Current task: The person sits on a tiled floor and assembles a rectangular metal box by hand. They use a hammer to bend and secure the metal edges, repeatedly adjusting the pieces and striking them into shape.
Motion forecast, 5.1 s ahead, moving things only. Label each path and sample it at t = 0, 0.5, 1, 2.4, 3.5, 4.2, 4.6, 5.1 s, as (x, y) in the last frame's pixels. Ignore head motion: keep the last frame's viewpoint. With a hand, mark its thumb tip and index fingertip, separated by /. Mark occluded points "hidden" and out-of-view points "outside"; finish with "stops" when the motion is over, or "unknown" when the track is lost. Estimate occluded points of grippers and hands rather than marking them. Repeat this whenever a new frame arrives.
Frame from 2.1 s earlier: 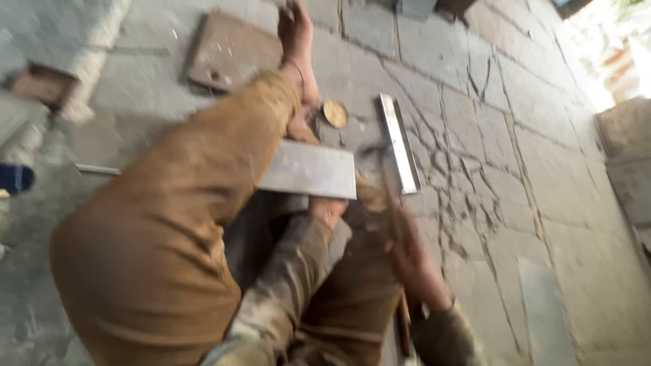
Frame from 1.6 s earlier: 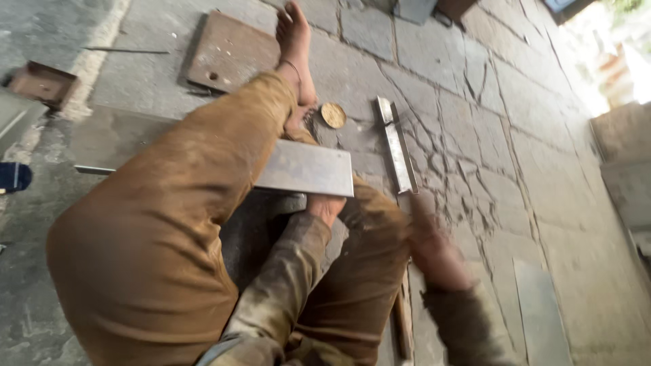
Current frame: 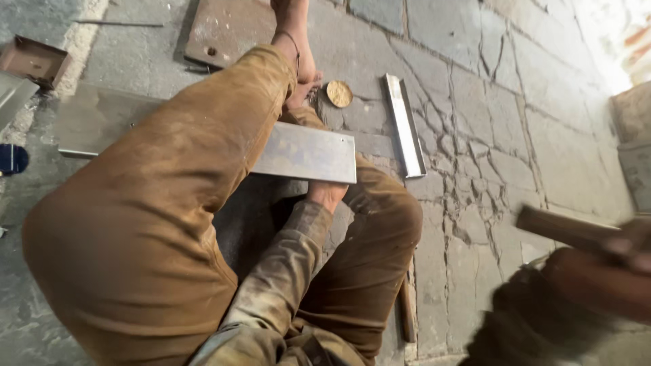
ball-peen hammer with wooden handle: (595, 236) (569, 231) (386, 168) hidden hidden hidden hidden hidden
long sheet-metal panel with holes and notched end: hidden hidden (207, 139) (227, 127) (276, 142) (279, 142) stops
right hand: (632, 257)/outside (588, 234)/outside (404, 216)/(417, 199) (342, 147)/(332, 137) (229, 175)/(225, 111) (234, 167)/(221, 114) (234, 163)/(222, 111) (240, 167)/(224, 112)

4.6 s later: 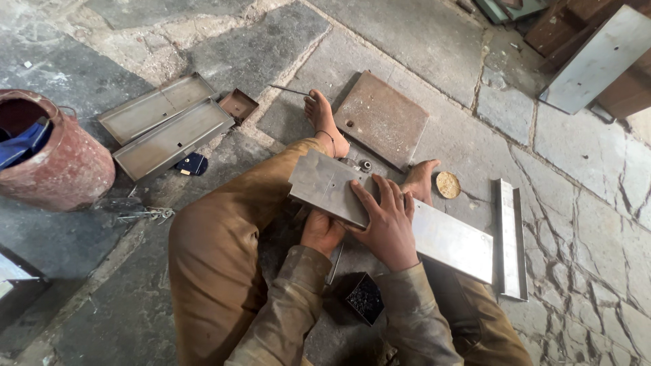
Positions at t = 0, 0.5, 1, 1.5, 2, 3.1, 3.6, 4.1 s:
ball-peen hammer with wooden handle: hidden hidden hidden hidden hidden hidden outside (323, 150)
long sheet-metal panel with holes and notched end: (390, 217) (392, 214) (391, 215) (391, 215) (392, 213) (391, 197) (367, 194) (363, 203)
left hand: (327, 190)/(340, 184) (330, 194)/(338, 186) (332, 196)/(339, 189) (331, 195)/(338, 187) (334, 194)/(341, 187) (334, 182)/(337, 168) (324, 185)/(332, 174) (311, 197)/(321, 181)
right hand: (346, 225)/(355, 180) (349, 229)/(357, 181) (348, 229)/(356, 181) (348, 227)/(356, 181) (351, 229)/(358, 182) (493, 185)/(523, 158) outside (328, 195)/(329, 182)

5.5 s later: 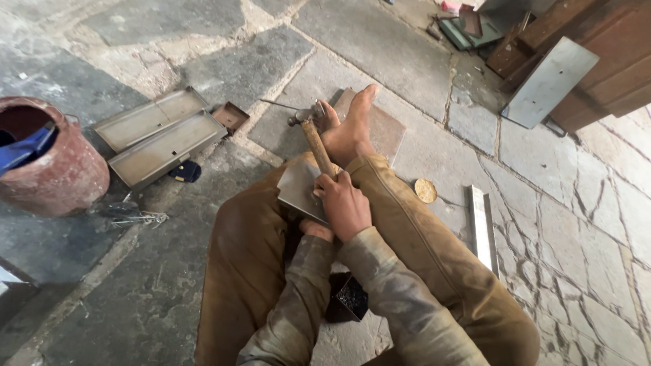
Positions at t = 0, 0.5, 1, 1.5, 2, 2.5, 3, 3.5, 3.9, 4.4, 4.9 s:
ball-peen hammer with wooden handle: (320, 156) (379, 232) (353, 213) (592, 285) (564, 289) (413, 240) (357, 235) (367, 239) (418, 239) (478, 239) (452, 260)
long sheet-metal panel with holes and notched end: (356, 213) (353, 213) (349, 213) (351, 216) (353, 218) (351, 218) (351, 214) (350, 214) (348, 218) (373, 221) (373, 221)
left hand: (338, 217)/(327, 196) (341, 211)/(331, 193) (342, 208)/(332, 191) (343, 207)/(333, 193) (344, 204)/(335, 188) (342, 204)/(333, 189) (341, 201)/(332, 187) (340, 203)/(331, 189) (311, 201)/(321, 185) (323, 232)/(312, 237) (345, 306)/(344, 307)
right hand: (318, 193)/(321, 186) (385, 288)/(393, 248) (378, 274)/(379, 232) (556, 265)/(593, 231) (483, 275)/(491, 246) (372, 257)/(379, 220) (359, 274)/(363, 230) (361, 269)/(369, 220) (362, 257)/(374, 209) (437, 299)/(481, 264) (420, 309)/(462, 276)

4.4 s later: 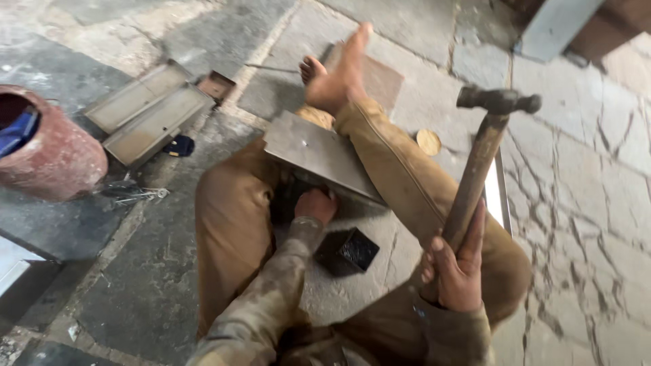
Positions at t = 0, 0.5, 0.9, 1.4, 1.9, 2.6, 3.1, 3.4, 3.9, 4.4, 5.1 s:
ball-peen hammer with wooden handle: (474, 178) (448, 202) (451, 199) (437, 193) (436, 196) (433, 201) (394, 174) (341, 111) (333, 97) (335, 98) (371, 173)
long sheet-metal panel with holes and notched end: (346, 166) (346, 166) (346, 166) (346, 166) (356, 169) (349, 168) (352, 182) (369, 188) (371, 176) (353, 166) (322, 161)
small rectangular metal bracket: hidden (319, 244) (319, 244) (319, 244) (319, 244) (319, 244) (319, 244) (319, 244) (310, 231) hidden hidden
left hand: (327, 193)/(317, 200) (354, 261)/(354, 263) (353, 252)/(352, 252) (358, 253)/(361, 251) (308, 158)/(317, 153) (313, 143)/(320, 141) (311, 148)/(323, 146) (310, 152)/(318, 147) (337, 248)/(329, 235) (333, 172)/(331, 158) (317, 164)/(328, 152)
right hand: (434, 242)/(479, 204) (416, 253)/(459, 217) (418, 250)/(461, 215) (408, 256)/(445, 217) (409, 252)/(448, 215) (410, 248)/(445, 210) (378, 230)/(382, 198) (333, 145)/(335, 135) (330, 136)/(333, 131) (333, 140)/(336, 134) (380, 229)/(394, 188)

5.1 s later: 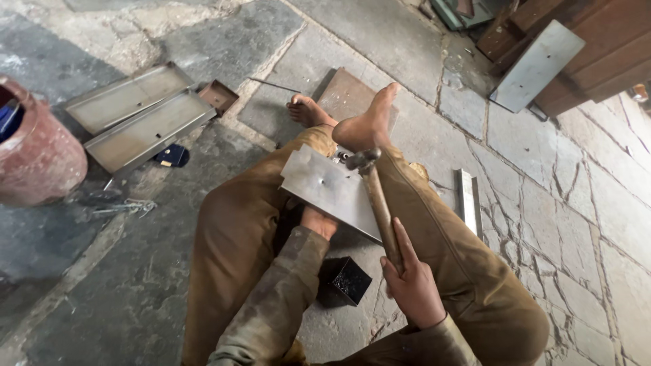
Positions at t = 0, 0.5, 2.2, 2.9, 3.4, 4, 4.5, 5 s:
ball-peen hammer with wooden handle: (379, 208) (412, 214) (391, 225) (634, 310) (647, 311) (595, 317) outside outside
long sheet-metal panel with holes and notched end: (356, 203) (358, 209) (360, 210) (366, 207) (363, 205) (364, 201) (363, 189) (363, 189)
small rectangular metal bracket: hidden hidden hidden hidden hidden hidden (317, 224) (314, 249)
left hand: (316, 190)/(327, 178) (320, 189)/(332, 180) (319, 185)/(337, 173) (325, 179)/(340, 168) (324, 181)/(338, 169) (323, 186)/(337, 176) (319, 239)/(313, 218) (346, 280)/(344, 281)
right hand: (386, 266)/(401, 226) (390, 273)/(415, 232) (386, 245)/(431, 208) (439, 140)/(398, 143) (400, 126)/(381, 116) (470, 264)/(510, 231) outside (395, 139)/(406, 138)

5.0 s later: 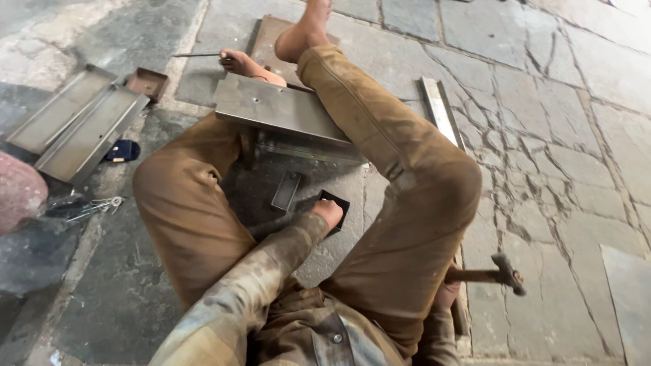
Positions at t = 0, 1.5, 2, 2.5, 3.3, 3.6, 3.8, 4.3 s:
ball-peen hammer with wooden handle: (476, 276) hidden (516, 257) (522, 261) (516, 185) (513, 145) (443, 145) (410, 138)
long sheet-metal panel with holes and notched end: (305, 115) (300, 125) (300, 133) (300, 133) (307, 134) stops
left hand: (332, 212)/(332, 214) (302, 149)/(303, 147) (325, 218)/(325, 219) (334, 170)/(339, 172) (341, 139)/(334, 122) (338, 138)/(331, 120) (335, 138)/(330, 121) (332, 137)/(325, 119)

